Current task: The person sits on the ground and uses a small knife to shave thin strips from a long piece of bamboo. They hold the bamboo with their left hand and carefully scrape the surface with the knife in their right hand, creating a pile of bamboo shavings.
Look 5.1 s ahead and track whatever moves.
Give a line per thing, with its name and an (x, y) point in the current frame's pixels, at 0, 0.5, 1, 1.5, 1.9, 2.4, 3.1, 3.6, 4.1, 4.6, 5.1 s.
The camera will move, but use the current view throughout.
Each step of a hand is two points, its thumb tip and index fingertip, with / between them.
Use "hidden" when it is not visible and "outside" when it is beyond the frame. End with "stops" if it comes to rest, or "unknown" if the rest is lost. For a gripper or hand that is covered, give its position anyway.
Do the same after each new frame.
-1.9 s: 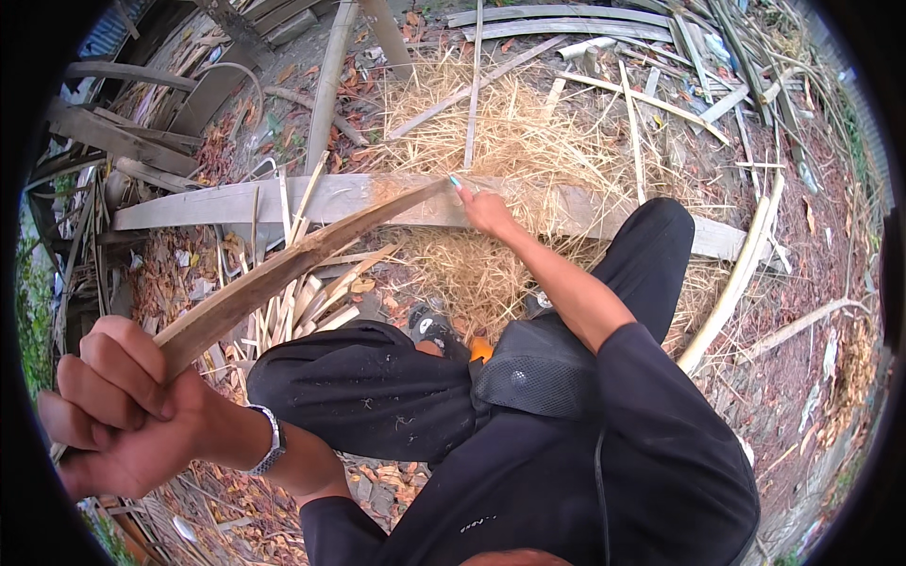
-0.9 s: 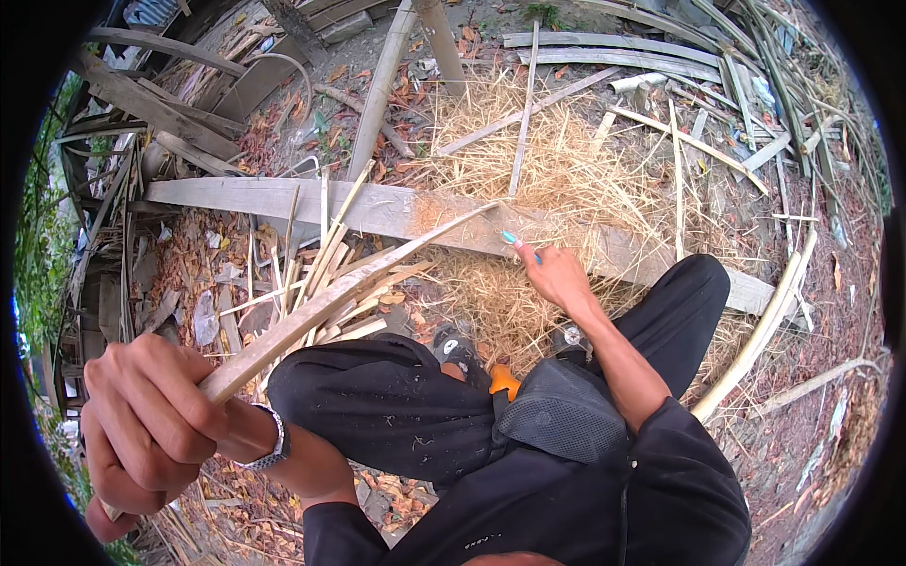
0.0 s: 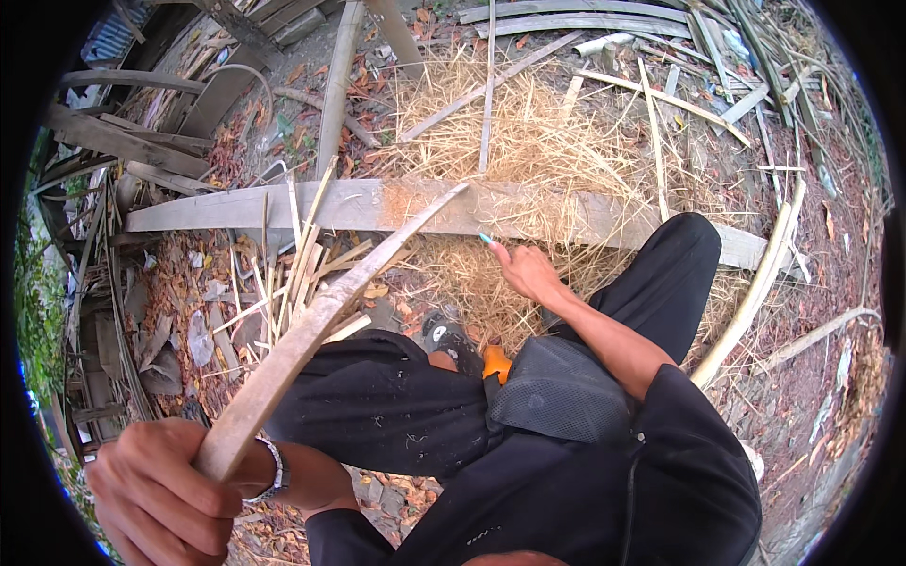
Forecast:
long bamboo strip: (326, 311) (311, 315) (307, 323) (321, 316) (322, 304) (314, 300) (286, 279) (281, 292) (290, 287) (292, 274) (290, 286)
small blue-handled knife: (486, 239) (479, 238) (448, 239) (441, 239) (479, 214) (463, 196) (437, 204) (497, 214) (450, 209) (455, 199) (480, 185)
right hand: (496, 244)/(518, 279) (505, 254)/(523, 261) (463, 254)/(481, 280) (457, 250)/(472, 279) (487, 222)/(501, 259) (476, 199)/(488, 233) (453, 216)/(483, 256) (500, 213)/(518, 242) (460, 217)/(481, 258) (467, 205)/(483, 234) (484, 192)/(496, 227)

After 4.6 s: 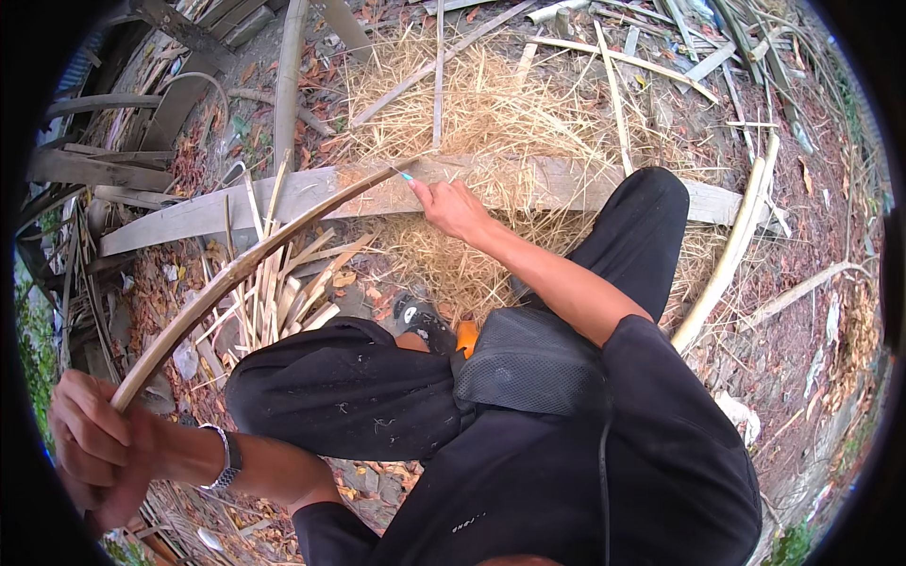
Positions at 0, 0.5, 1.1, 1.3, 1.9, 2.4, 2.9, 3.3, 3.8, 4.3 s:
long bamboo strip: (238, 270) (236, 283) (250, 282) (241, 290) (238, 299) (226, 305) (195, 311) (205, 325) (167, 398) (136, 432)
small blue-handled knife: (406, 175) (430, 159) (439, 178) (410, 185) (391, 197) (330, 251) (471, 215) (320, 264) (359, 254) (277, 347)
right hand: (418, 181)/(439, 208) (434, 165)/(451, 199) (444, 183)/(458, 215) (418, 191)/(437, 225) (403, 203)/(441, 245) (355, 263)/(396, 286) (471, 212)/(495, 237) (344, 274)/(397, 300) (373, 263)/(402, 268) (307, 393)/(350, 380)

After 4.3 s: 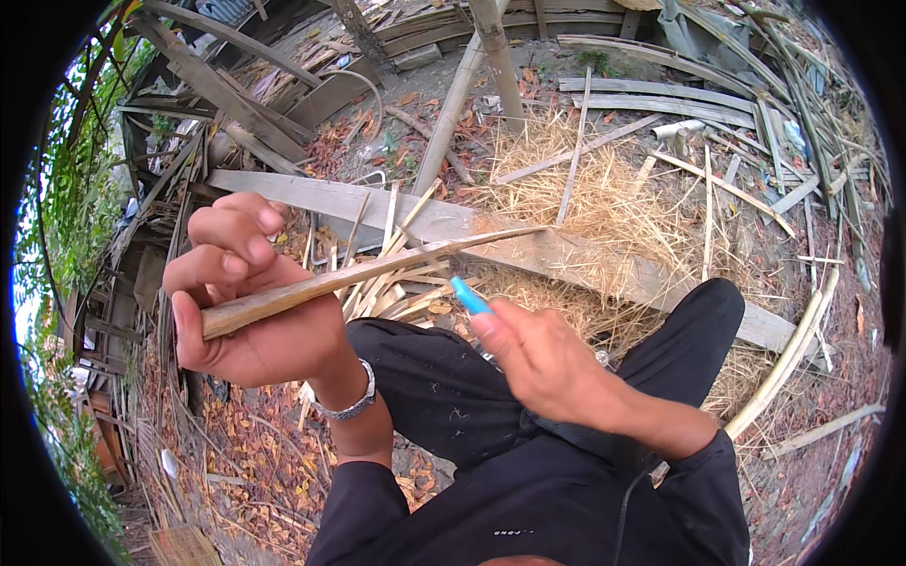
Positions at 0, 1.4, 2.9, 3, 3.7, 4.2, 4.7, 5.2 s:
long bamboo strip: (375, 269) (349, 278) (402, 261) (390, 266) (433, 271) (427, 260) (422, 258) (416, 260)
small blue-handled knife: (463, 291) (371, 334) (561, 269) (533, 251) (491, 279) (566, 272) (542, 269) (526, 246)
left hand: (176, 308)/(234, 282) (177, 295)/(112, 231) (180, 265)/(192, 132) (187, 284)/(196, 151) (190, 354)/(270, 360) (177, 320)/(241, 327) (168, 333)/(227, 340) (170, 325)/(225, 336)
right hand: (480, 323)/(495, 337) (404, 361)/(454, 383) (566, 273)/(580, 306) (550, 267)/(561, 306) (514, 298)/(532, 324) (568, 274)/(576, 307) (544, 275)/(556, 308) (528, 262)/(542, 303)

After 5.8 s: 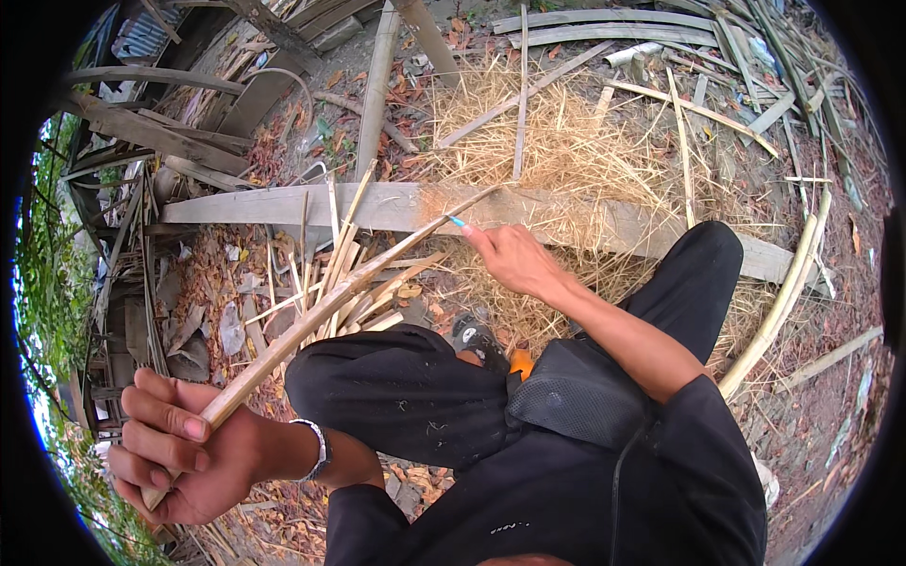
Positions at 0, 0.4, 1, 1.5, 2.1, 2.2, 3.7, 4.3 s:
long bamboo strip: (328, 306) (334, 298) (345, 282) (342, 292) (314, 300) (315, 300) (302, 313) (287, 324)
small blue-handled knife: (457, 221) (468, 217) (463, 226) (459, 229) (517, 224) (512, 219) (447, 238) (391, 266)
left hand: (125, 486)/(166, 482) (122, 477)/(165, 476) (127, 479)/(146, 460) (123, 485)/(143, 450) (113, 462)/(131, 417) stops
right hand: (474, 228)/(504, 266) (490, 222)/(516, 257) (483, 229)/(504, 269) (469, 236)/(485, 261) (526, 225)/(539, 248) (518, 222)/(530, 247) (465, 246)/(487, 258) (407, 284)/(437, 297)

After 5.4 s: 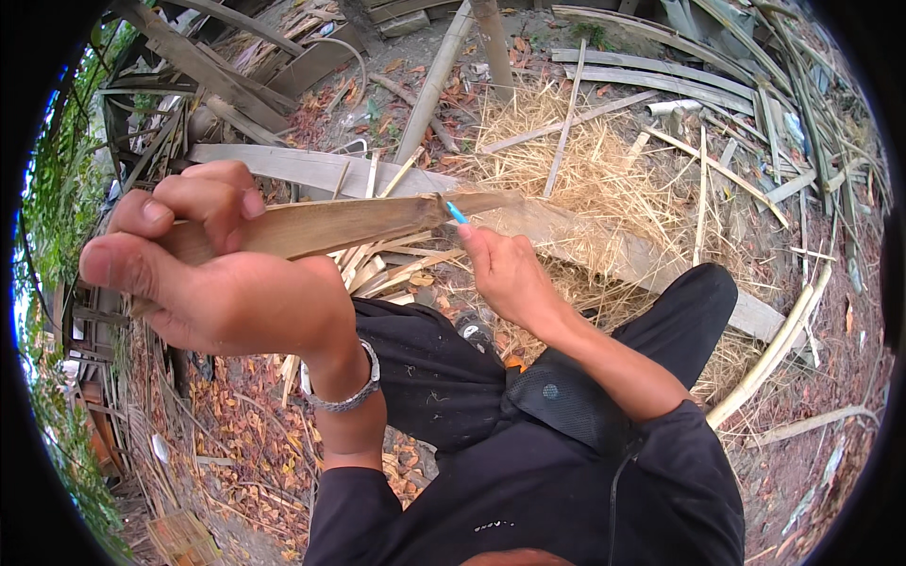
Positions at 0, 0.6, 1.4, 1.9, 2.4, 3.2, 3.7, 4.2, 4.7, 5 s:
long bamboo strip: (361, 222) (395, 200) (381, 222) (368, 210) (416, 183) (412, 219) (392, 224) (386, 248) (381, 264) (386, 264)
small blue-handled knife: (454, 212) (461, 203) (470, 202) (568, 246) (515, 212) (502, 205) (515, 200) (541, 223) (520, 224) (504, 232)
left hand: (78, 278)/(162, 219) (73, 236)/(158, 189) (89, 264)/(161, 224) (94, 242)/(158, 204) (71, 210)/(163, 168) (92, 279)/(151, 275) (119, 303)/(158, 323) (132, 348)/(173, 378) (140, 388)/(180, 392) (143, 386)/(181, 386)
right hand: (467, 228)/(483, 259) (480, 221)/(490, 253) (485, 211)/(498, 252) (567, 249)/(575, 279) (513, 220)/(517, 247) (511, 217)/(515, 240) (522, 214)/(528, 242) (543, 233)/(549, 262) (521, 232)/(531, 264) (516, 240)/(526, 269)

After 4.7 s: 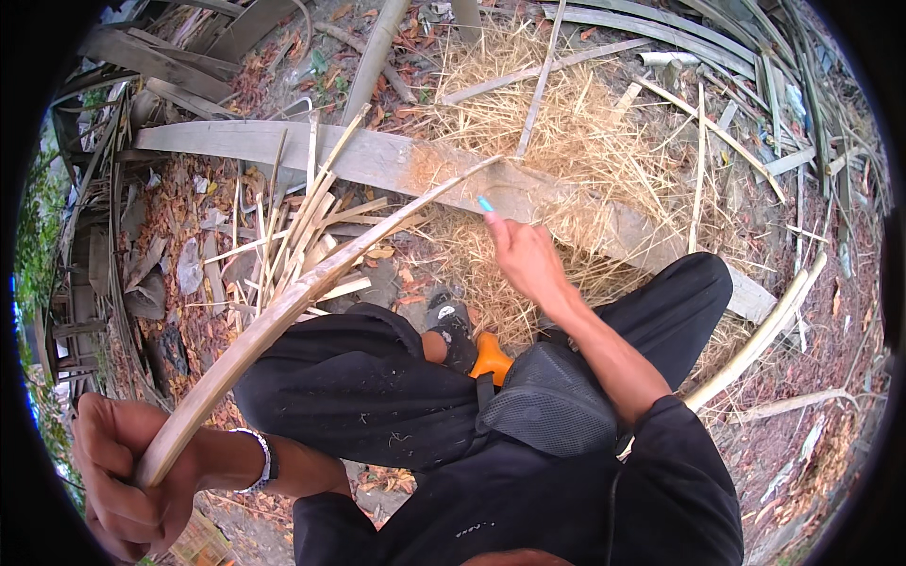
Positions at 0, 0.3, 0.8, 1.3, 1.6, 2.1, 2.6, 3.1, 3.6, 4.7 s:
long bamboo strip: (304, 290) (311, 288) (308, 297) (315, 287) (296, 286) (289, 269) (287, 283) (294, 314) (303, 309) (322, 298)
small blue-handled knife: (486, 205) (466, 216) (504, 187) (482, 186) (486, 170) (494, 169) (523, 168) (464, 212) (432, 241) (464, 207)
right hand: (488, 218)/(501, 253) (481, 229)/(494, 260) (510, 198)/(516, 233) (494, 193)/(502, 224) (492, 182)/(505, 212) (499, 177)/(513, 203) (530, 178)/(538, 205) (476, 234)/(499, 263) (457, 266)/(484, 296) (480, 219)/(494, 257)

